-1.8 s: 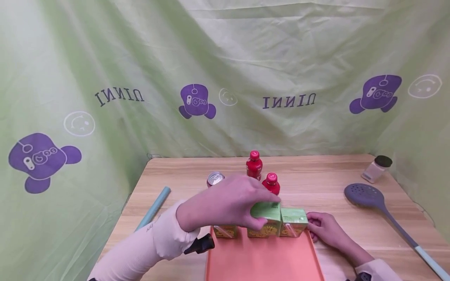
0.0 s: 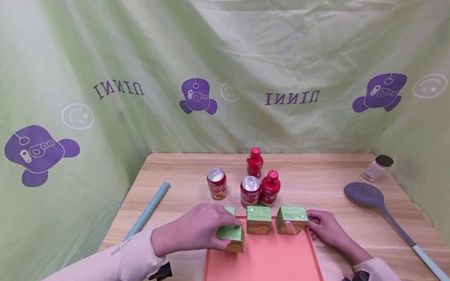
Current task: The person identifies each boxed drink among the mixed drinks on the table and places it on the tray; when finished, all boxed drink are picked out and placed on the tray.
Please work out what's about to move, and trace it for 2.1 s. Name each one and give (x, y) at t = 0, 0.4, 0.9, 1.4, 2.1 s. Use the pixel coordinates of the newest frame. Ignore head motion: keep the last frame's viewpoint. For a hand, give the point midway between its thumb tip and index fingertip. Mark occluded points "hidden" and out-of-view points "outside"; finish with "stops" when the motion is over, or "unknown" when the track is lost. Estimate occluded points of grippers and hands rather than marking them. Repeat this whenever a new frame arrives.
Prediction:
green boxed drink: (231, 237) (228, 236) (224, 238) (223, 241) (223, 244)
left hand: (235, 236) (232, 235) (228, 237) (226, 241) (228, 244)

